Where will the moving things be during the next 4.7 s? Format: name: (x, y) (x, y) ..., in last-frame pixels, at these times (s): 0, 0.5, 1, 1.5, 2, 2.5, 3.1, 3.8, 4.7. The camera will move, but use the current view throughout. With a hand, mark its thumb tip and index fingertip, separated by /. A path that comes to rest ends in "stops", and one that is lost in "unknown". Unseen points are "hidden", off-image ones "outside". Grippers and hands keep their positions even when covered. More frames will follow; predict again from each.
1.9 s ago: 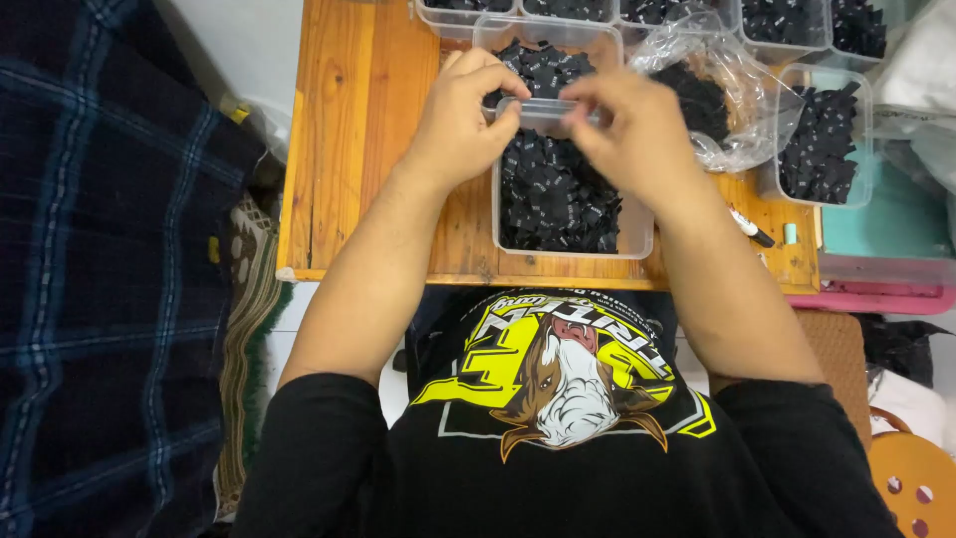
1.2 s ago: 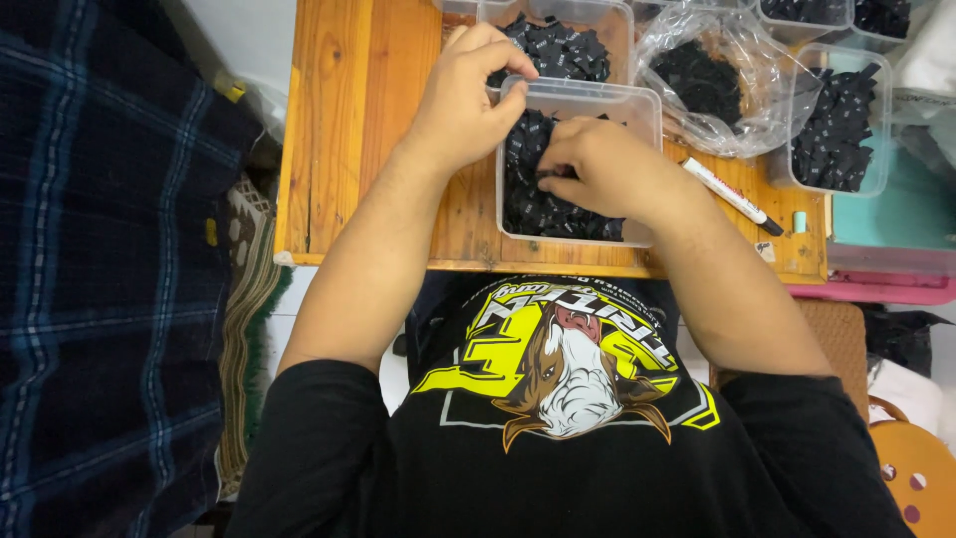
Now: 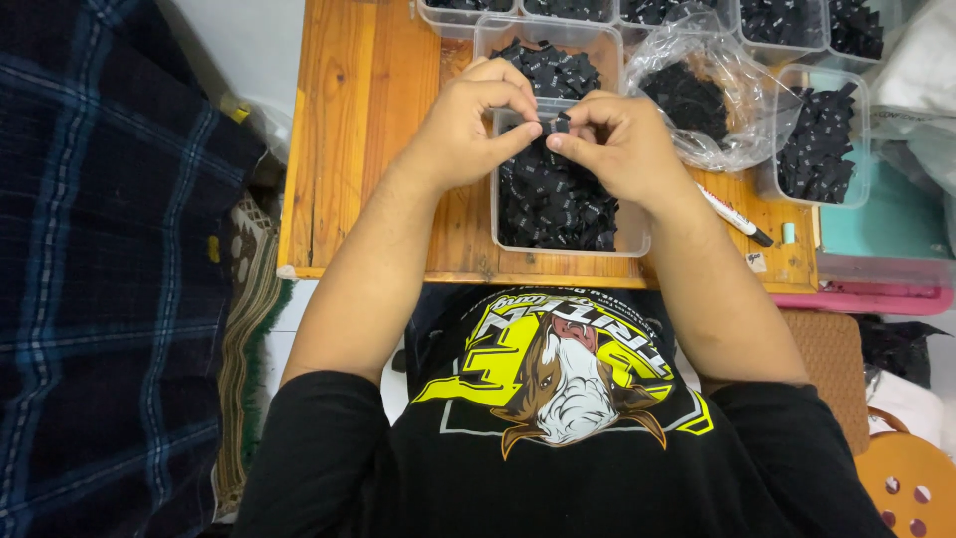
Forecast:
small black fabric label: (553, 126) (568, 99) (579, 89) (583, 85) (592, 78) hidden hidden hidden hidden
left hand: (541, 126)/(533, 128) (537, 114)/(530, 119) (533, 114)/(529, 122) (534, 115)/(530, 123) (536, 117)/(530, 124) (543, 122)/(541, 115) (536, 99)/(535, 101) (522, 98)/(529, 94) (538, 108)/(545, 113)
right hand: (548, 141)/(560, 141) (567, 107)/(558, 107) (576, 100)/(567, 91) (581, 95)/(572, 81) (592, 89)/(580, 89) (569, 112)/(555, 98) (695, 119)/(712, 95) (861, 168)/(873, 149) (565, 209)/(563, 176)

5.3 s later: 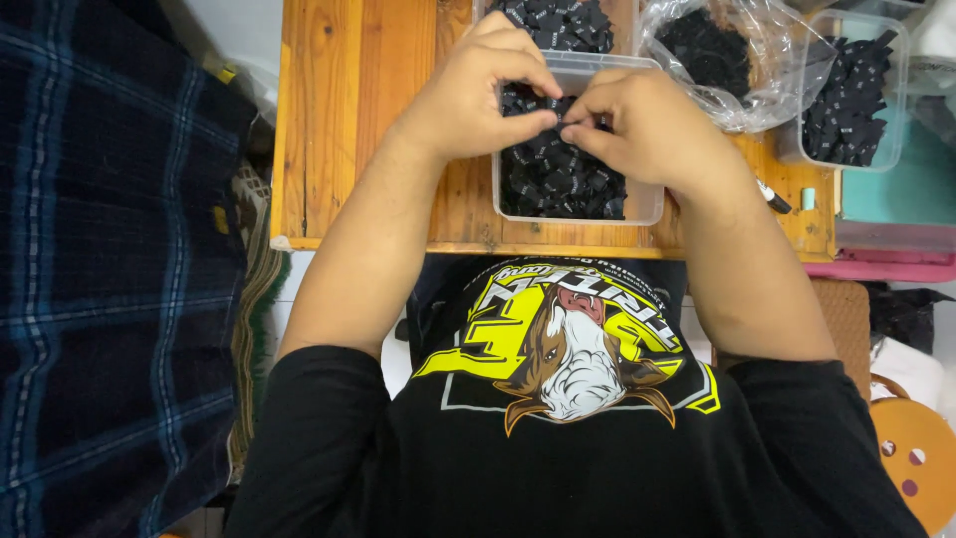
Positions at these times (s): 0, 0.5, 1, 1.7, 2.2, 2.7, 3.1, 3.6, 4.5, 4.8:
small black fabric label: (560, 117) (553, 72) (549, 98) (562, 62) (589, 16) hidden hidden hidden hidden hidden
left hand: (556, 114)/(558, 99) (539, 67)/(538, 76) (537, 82)/(535, 84) (535, 70)/(544, 65) (523, 58)/(532, 60) (524, 60)/(532, 60) (526, 62)/(534, 62) (547, 102)/(539, 101) (543, 87)/(539, 84) (546, 79)/(541, 80)
right hand: (566, 133)/(567, 131) (555, 176)/(559, 143) (558, 107)/(567, 105) (573, 64)/(581, 69) (590, 20)/(595, 17) (556, 157)/(531, 111) (547, 137)/(546, 129) (554, 99)/(554, 104) (551, 99)/(557, 90) (548, 99)/(557, 96)

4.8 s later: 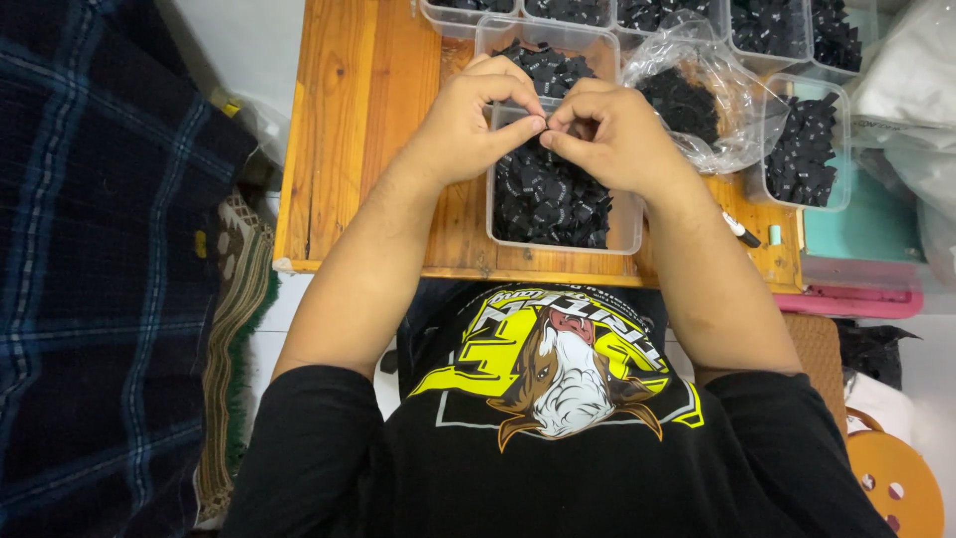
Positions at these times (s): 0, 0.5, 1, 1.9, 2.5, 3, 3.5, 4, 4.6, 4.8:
pink thread snips: hidden hidden hidden hidden hidden hidden (666, 220) (660, 203) (746, 180) (744, 167)
small black fabric label: (545, 124) (540, 123) (539, 117) (545, 107) (548, 107) (558, 108) (575, 107) (666, 93) (708, 85) (717, 104)
left hand: (543, 119)/(538, 120) (536, 107)/(534, 109) (535, 109)/(527, 109) (543, 114)/(547, 97) (548, 125)/(548, 95) (562, 125)/(557, 103) (570, 103)/(574, 96) (658, 101)/(669, 76) (706, 92)/(701, 96) (711, 111)/(719, 108)
right hand: (543, 137)/(551, 135) (545, 139)/(552, 138) (540, 138)/(554, 132) (559, 109)/(555, 115) (547, 125)/(549, 108) (562, 113)/(562, 117) (793, 147)/(812, 127) (645, 223)/(674, 184) (739, 189)/(739, 169) (723, 166)/(730, 146)

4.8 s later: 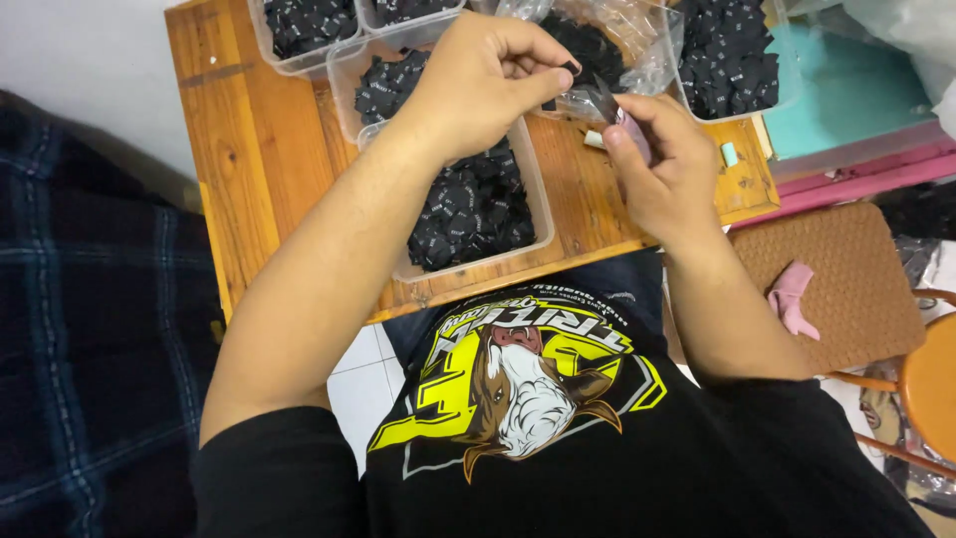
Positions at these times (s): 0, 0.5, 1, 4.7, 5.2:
pink thread snips: (627, 127) (615, 110) (607, 105) (586, 183) (586, 183)
left hand: (570, 79)/(576, 73) (579, 80)/(580, 78) (580, 77)/(582, 79) (315, 86)/(290, 56) (327, 81)/(322, 67)
right hand: (614, 127)/(614, 103) (609, 113)/(603, 99) (607, 109)/(600, 96) (848, 364)/(850, 345) (479, 183)/(460, 169)

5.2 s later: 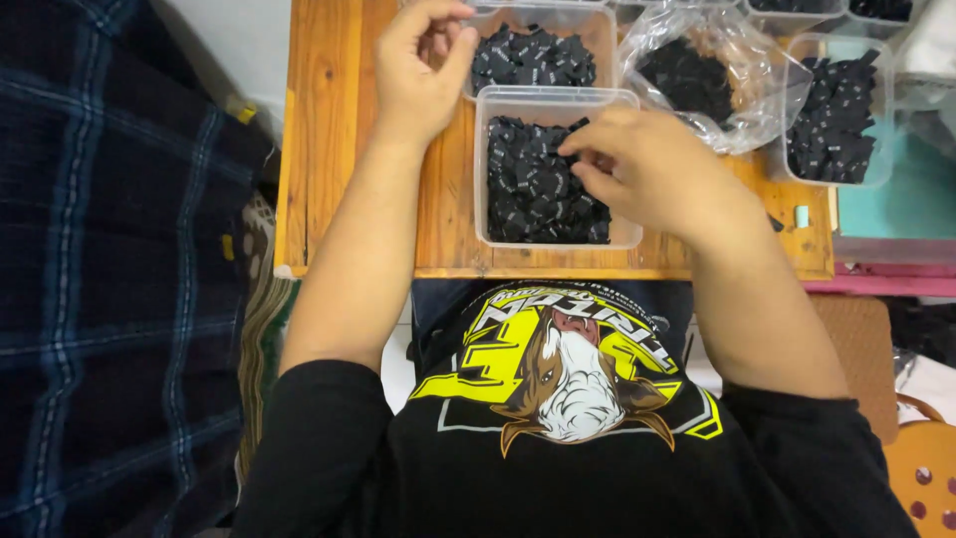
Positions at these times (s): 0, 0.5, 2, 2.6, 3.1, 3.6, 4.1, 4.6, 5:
small black fabric label: hidden hidden (530, 181) (576, 48) hidden hidden hidden hidden hidden
left hand: (469, 33)/(473, 18) (497, 52)/(494, 61) (503, 63)/(510, 60) (511, 73)/(516, 70) (513, 84)/(518, 73) (516, 81)/(521, 74) (513, 79)/(519, 75) stops
right hand: (581, 174)/(567, 156) (539, 209)/(523, 178) (542, 182)/(538, 179) (574, 55)/(586, 57) (541, 166)/(532, 149) (536, 196)/(535, 190) (546, 176)/(550, 167) (573, 192)/(568, 186) (551, 218)/(546, 190)

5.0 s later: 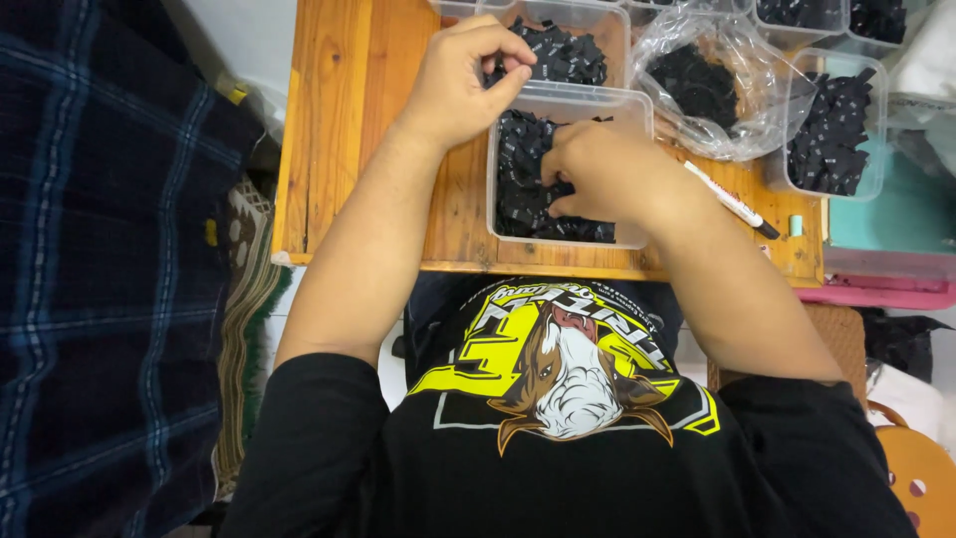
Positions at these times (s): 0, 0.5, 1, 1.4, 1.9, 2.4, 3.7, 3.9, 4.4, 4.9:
small black fabric label: hidden (555, 150) (564, 122) (561, 120) (553, 109) (572, 91) hidden hidden hidden hidden
small black fabric label: hidden hidden hidden hidden hidden hidden hidden (532, 159) (543, 106) (544, 102)
left hand: (525, 65)/(533, 64) (531, 71)/(535, 71) (563, 119)/(549, 115) (561, 119)/(552, 121) (553, 98)/(546, 100) (541, 74)/(541, 82) (532, 69)/(536, 68) (530, 68)/(535, 67) (544, 119)/(551, 90) (539, 106)/(551, 87)
right hand: (556, 214)/(552, 186) (557, 163)/(556, 152) (565, 139)/(561, 119) (567, 152)/(569, 111) (558, 120)/(565, 117) (577, 91)/(578, 105) (536, 184)/(540, 156) (537, 164)/(541, 158) (547, 118)/(554, 122) (547, 112)/(548, 122)

